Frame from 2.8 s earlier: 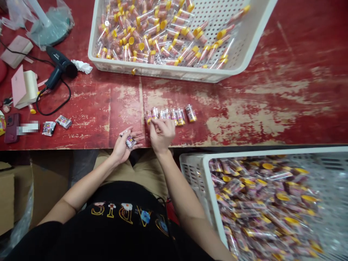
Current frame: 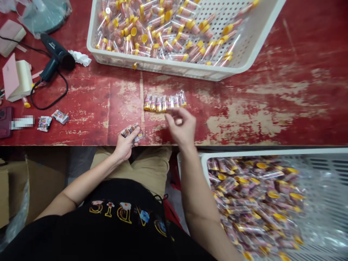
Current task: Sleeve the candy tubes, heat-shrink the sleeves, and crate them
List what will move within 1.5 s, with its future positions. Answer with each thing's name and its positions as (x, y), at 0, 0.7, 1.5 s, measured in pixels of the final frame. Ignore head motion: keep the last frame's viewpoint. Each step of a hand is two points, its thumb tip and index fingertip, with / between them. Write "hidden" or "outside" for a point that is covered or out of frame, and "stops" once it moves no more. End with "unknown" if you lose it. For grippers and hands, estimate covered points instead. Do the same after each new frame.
yellow-capped candy tube: (178, 121) (162, 139) (155, 141)
left hand: (143, 128)/(138, 129) (143, 127)/(138, 130) (142, 120)/(135, 129)
right hand: (161, 116)/(162, 113) (146, 133)/(149, 134) (154, 148)/(155, 139)

